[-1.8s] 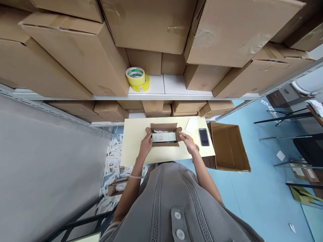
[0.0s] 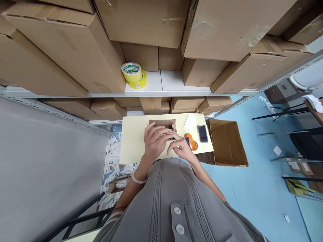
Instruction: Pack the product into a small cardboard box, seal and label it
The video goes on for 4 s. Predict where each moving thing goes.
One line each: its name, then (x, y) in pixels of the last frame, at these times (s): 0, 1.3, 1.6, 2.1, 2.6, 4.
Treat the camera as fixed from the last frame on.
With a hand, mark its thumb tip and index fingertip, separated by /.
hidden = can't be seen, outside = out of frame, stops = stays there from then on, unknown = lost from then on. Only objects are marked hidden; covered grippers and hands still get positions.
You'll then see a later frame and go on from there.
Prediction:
left hand: (168, 134)/(173, 136) (164, 140)/(167, 140) (156, 132)/(154, 131) (144, 136)/(145, 136) (155, 137)/(156, 137) (143, 135)/(144, 138)
right hand: (172, 146)/(166, 156) (174, 152)/(159, 157) (176, 138)/(172, 135) (182, 134)/(180, 128) (162, 136)/(159, 134) (157, 128)/(157, 132)

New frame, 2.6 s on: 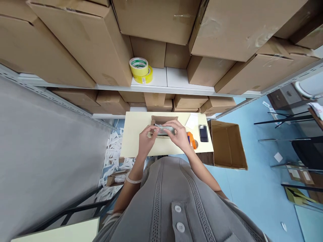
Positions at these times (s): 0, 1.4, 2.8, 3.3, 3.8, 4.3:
left hand: (158, 130)/(159, 131) (146, 129)/(147, 131) (162, 131)/(162, 132) (167, 128)/(170, 129) (153, 125)/(153, 127) (123, 131)/(123, 134)
right hand: (165, 129)/(162, 127) (160, 122)/(160, 126) (180, 131)/(177, 128) (177, 130)/(171, 130) (171, 130)/(164, 128) (167, 132)/(161, 130)

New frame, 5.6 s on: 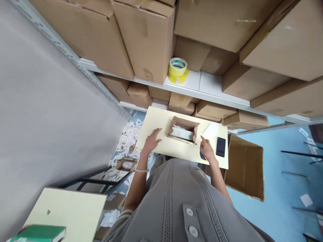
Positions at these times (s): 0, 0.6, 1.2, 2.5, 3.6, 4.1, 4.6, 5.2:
orange and blue tape dispenser: (203, 154) (203, 154) (203, 154) (203, 154) (213, 138) (198, 131) (196, 132) (189, 131)
left hand: (160, 139)/(161, 130) (171, 131)/(170, 130) (171, 131)/(169, 119) (178, 138)/(183, 129) (177, 137)/(182, 129) (181, 136)/(183, 129) (189, 129)/(188, 129) (167, 125)/(165, 126)
right hand: (201, 146)/(200, 136) (194, 139)/(199, 132) (194, 134)/(194, 127) (189, 138)/(193, 131) (216, 140)/(212, 142) (202, 123)/(207, 131) (201, 125)/(206, 131) (197, 125)/(200, 131)

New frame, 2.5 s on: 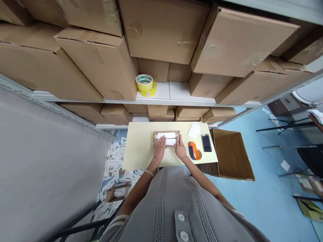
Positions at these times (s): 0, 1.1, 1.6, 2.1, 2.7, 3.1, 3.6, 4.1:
orange and blue tape dispenser: (194, 151) (194, 138) (179, 136) (177, 137) (172, 138) (172, 137) (172, 137) (175, 135)
left hand: (165, 147)/(167, 137) (163, 147)/(166, 137) (167, 144)/(167, 137) (172, 135)/(171, 136) (150, 137)/(148, 139) unknown
right hand: (175, 144)/(177, 136) (199, 139)/(196, 142) (182, 127)/(188, 133) (182, 129)/(188, 133) (177, 130)/(183, 135) (178, 129)/(183, 135) (178, 129)/(183, 135) (180, 128)/(184, 135)

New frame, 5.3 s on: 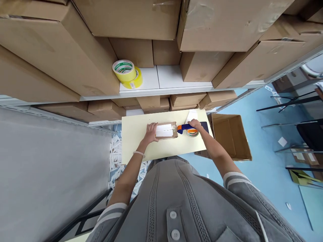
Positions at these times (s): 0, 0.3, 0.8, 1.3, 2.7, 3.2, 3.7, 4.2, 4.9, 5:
small brown cardboard box: (163, 130) (164, 130) (164, 131) (163, 131) (161, 134) (159, 137) (159, 138) (156, 138) (152, 136) (152, 136)
orange and blue tape dispenser: (188, 129) (193, 137) (183, 139) stops
left hand: (158, 141)/(158, 124) (158, 141)/(158, 124) (159, 132)/(146, 124) (157, 130)/(154, 129) (140, 130)/(148, 132) (148, 136)/(150, 140) (142, 134)/(148, 136) (144, 137)/(142, 138) (143, 133)/(137, 131) (147, 132)/(141, 128)
right hand: (188, 122)/(190, 124) (198, 132)/(198, 138) (184, 130)/(184, 132) (168, 128)/(175, 126) (175, 130)/(173, 132) (172, 131)/(172, 131) unknown

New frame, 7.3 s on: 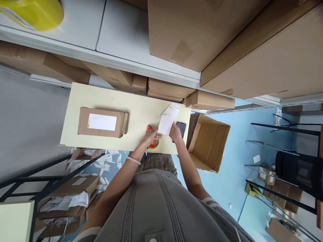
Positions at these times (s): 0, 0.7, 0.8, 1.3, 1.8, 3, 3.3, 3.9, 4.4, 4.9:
white shipping label: (166, 125) (159, 139) (158, 139) (158, 138) (149, 138) (107, 125) (107, 133) (98, 144) (91, 145) (83, 136)
left hand: (160, 127)/(161, 132) (161, 131)/(158, 121) (161, 130)/(159, 124) (159, 129)/(158, 132) (147, 129)/(145, 132) (92, 160)/(102, 146) (74, 163)/(84, 146) (54, 169)/(71, 159) (39, 172)/(60, 168) outside/(17, 165)
right hand: (172, 121)/(167, 122) (164, 125)/(164, 125) (162, 125)/(162, 125) (159, 124)/(161, 124) (165, 121)/(165, 121) (91, 157)/(100, 149) (61, 169)/(77, 153) (49, 175)/(67, 164) (46, 170)/(61, 165) (32, 183)/(17, 166)

